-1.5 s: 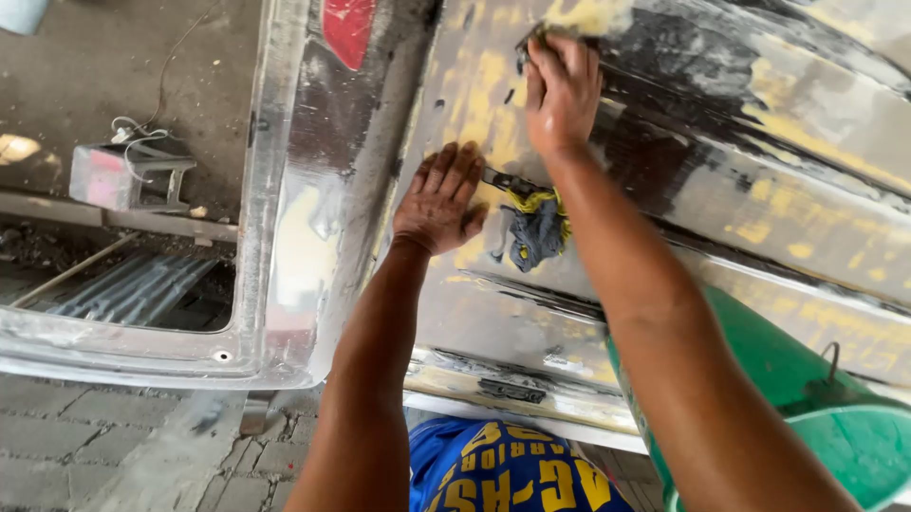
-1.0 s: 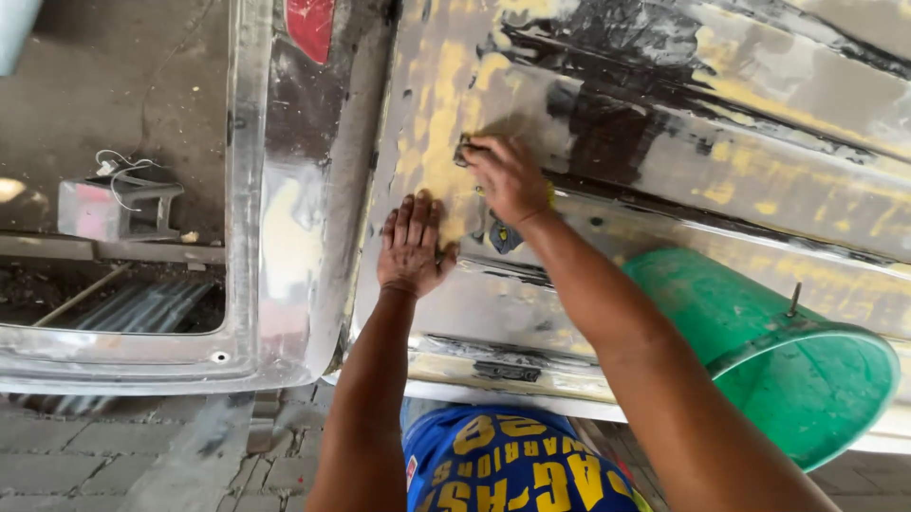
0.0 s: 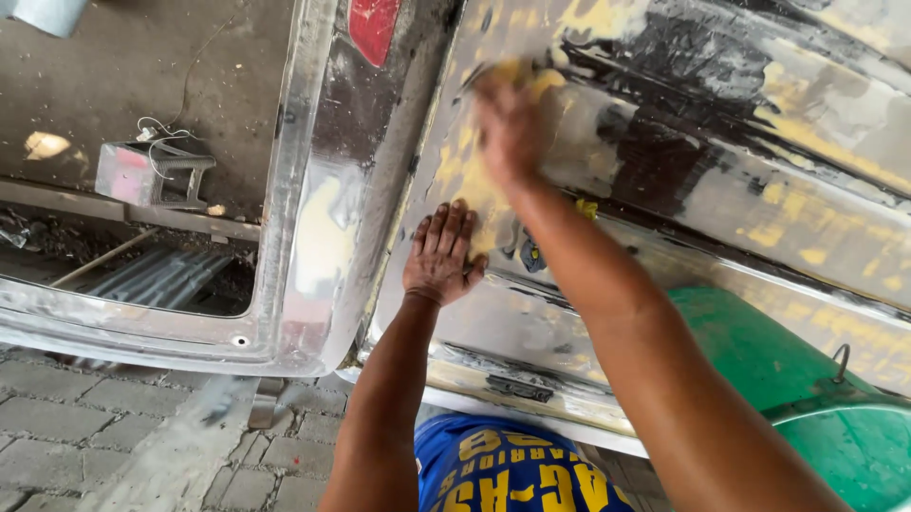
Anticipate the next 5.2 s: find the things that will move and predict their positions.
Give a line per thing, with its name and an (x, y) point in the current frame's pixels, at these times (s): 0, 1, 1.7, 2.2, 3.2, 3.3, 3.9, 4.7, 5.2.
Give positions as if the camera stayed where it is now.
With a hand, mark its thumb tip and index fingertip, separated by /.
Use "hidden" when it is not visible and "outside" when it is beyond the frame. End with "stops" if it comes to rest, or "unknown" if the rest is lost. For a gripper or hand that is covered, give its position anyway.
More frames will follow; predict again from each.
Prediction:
small dark sandpaper block: (481, 80) (476, 79) (480, 72) (446, 148) (489, 63) (464, 103) (462, 112) (485, 56) (450, 109)
right hand: (486, 108)/(475, 91) (478, 115)/(461, 103) (475, 105)/(459, 94) (448, 158)/(433, 157) (485, 100)/(467, 89) (468, 122)/(457, 113) (457, 124)/(454, 112) (473, 93)/(462, 83) (447, 123)/(444, 113)

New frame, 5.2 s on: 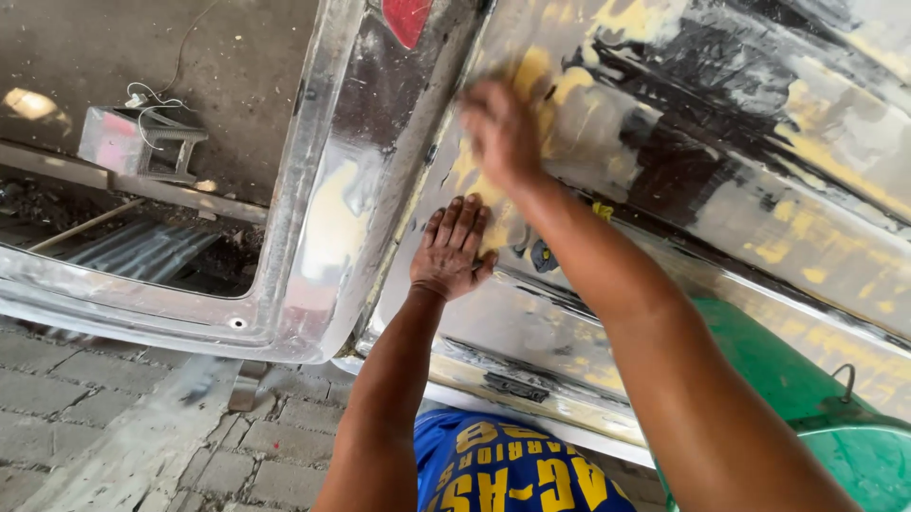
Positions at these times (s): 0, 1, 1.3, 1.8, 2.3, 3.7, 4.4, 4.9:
small dark sandpaper block: (471, 95) (494, 67) (459, 139) (488, 67) (446, 158) (499, 61) (461, 174) (458, 174)
left hand: (492, 255)/(481, 208) (495, 254)/(484, 207) (495, 251)/(484, 204) (495, 252)/(485, 205) (495, 254)/(482, 217) (494, 253)/(485, 207) (495, 252)/(487, 206) (461, 195)/(465, 167)
right hand: (466, 110)/(464, 100) (474, 111)/(463, 106) (458, 146)/(450, 146) (477, 99)/(470, 98) (456, 154)/(445, 151) (491, 79)/(497, 72) (547, 199)/(589, 156) (549, 193)/(591, 154)

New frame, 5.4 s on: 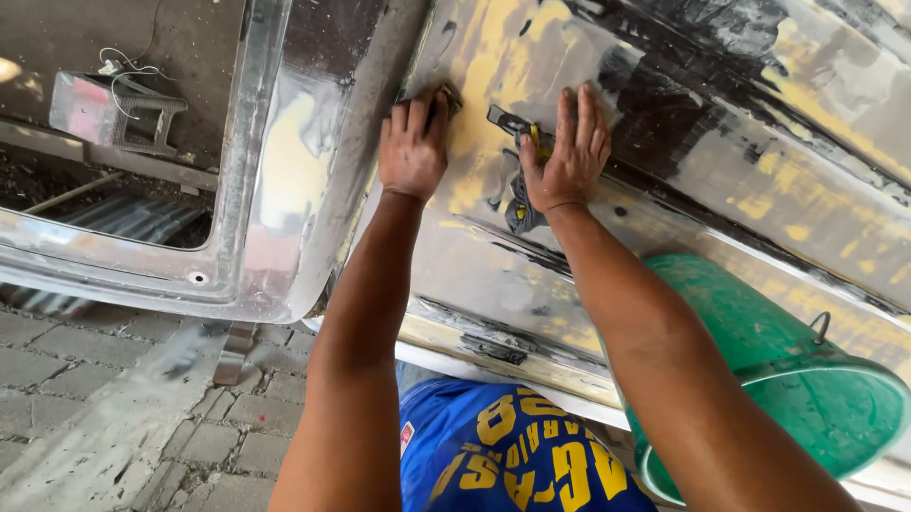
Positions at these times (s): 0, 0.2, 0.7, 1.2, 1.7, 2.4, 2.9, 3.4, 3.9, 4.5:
small dark sandpaper block: (438, 101) (394, 208) (403, 212) (412, 196) (416, 192) (452, 103) (403, 194) (384, 193) (388, 186) (385, 207)
left hand: (436, 133)/(438, 97) (404, 226)/(405, 201) (418, 228)/(414, 204) (430, 210)/(421, 187) (430, 208)/(424, 185) (469, 121)/(465, 89) (413, 204)/(409, 183) (392, 203)/(385, 186) (395, 192)/(393, 164) (400, 217)/(388, 196)

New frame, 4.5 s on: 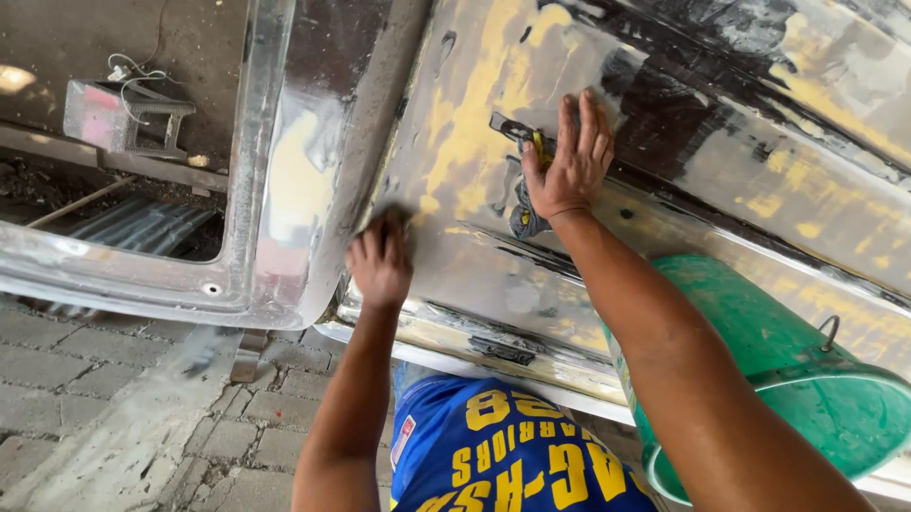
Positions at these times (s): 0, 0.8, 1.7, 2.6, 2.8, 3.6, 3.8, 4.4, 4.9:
small dark sandpaper block: (389, 220) (415, 193) (375, 236) (396, 275) (449, 176) (429, 242) (476, 144) (500, 180) (500, 180)
left hand: (403, 231)/(391, 211) (425, 210)/(427, 182) (393, 247)/(396, 228) (422, 285)/(424, 263) (466, 199)/(474, 165) (447, 260)/(448, 237) (492, 163)/(492, 133) (456, 234)/(452, 190) (438, 269)/(436, 228)
right hand: (529, 143)/(568, 97) (530, 142)/(567, 99) (529, 143)/(564, 101) (526, 152)/(561, 118) (523, 157)/(557, 122) (515, 164)/(552, 128) (512, 163)/(551, 126) (495, 209)/(519, 170) (519, 249)/(532, 209)

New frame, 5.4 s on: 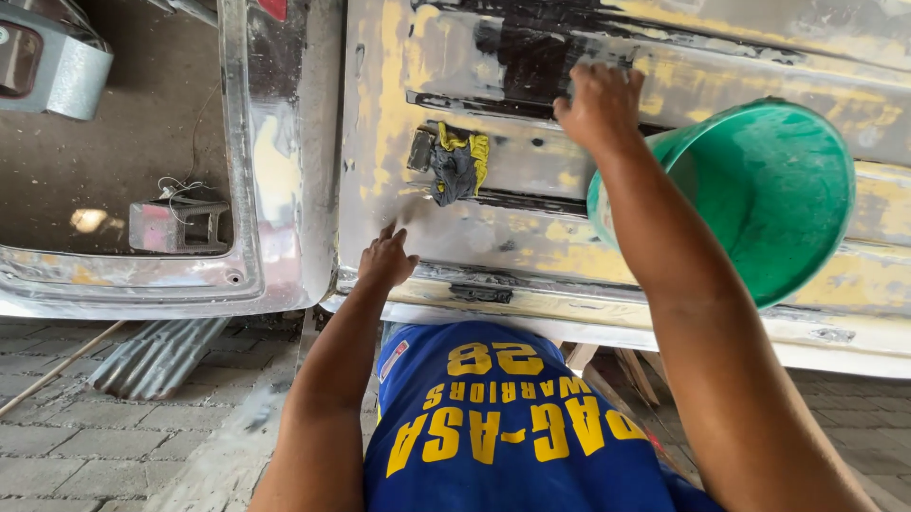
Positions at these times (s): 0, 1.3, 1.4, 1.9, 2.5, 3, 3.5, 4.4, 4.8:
small dark sandpaper block: (421, 149) (526, 111) (540, 87) (537, 48) (505, 1) (482, 12) (454, 7) (505, 19) (464, 3)
gray and yellow rag: (458, 164) (481, 148) (486, 149) (438, 107) (434, 103) (435, 101) (430, 100) (425, 106) (422, 99)
left hand: (416, 260)/(403, 232) (509, 196)/(510, 160) (488, 188)/(490, 170) (443, 150)/(427, 116) (452, 153)/(431, 114) stops
right hand: (558, 103)/(576, 73) (529, 142)/(545, 120) (543, 122)/(558, 108) (544, 87)/(545, 81) (515, 58)/(512, 45) (500, 74)/(489, 62) (488, 67)/(473, 50) (534, 77)/(527, 64) (498, 59)/(487, 47)

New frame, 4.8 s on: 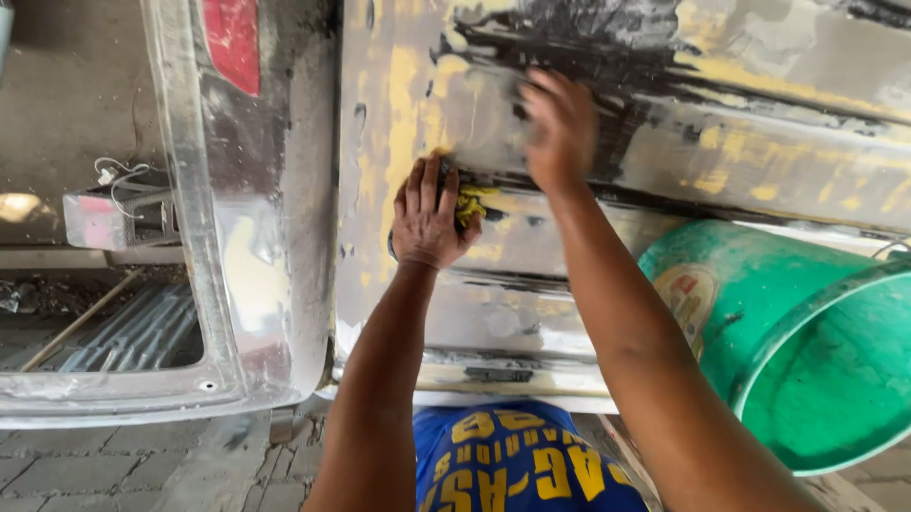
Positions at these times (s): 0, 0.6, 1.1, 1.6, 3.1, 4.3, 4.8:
small dark sandpaper block: (530, 97) (609, 109) (608, 109) (569, 124) (569, 138) (471, 145) (466, 146)
right hand: (542, 107)/(530, 94) (602, 126)/(601, 117) (610, 125)/(609, 114) (563, 132)/(561, 123) (568, 133)/(568, 125) (484, 154)/(467, 149) (475, 157)/(461, 157)

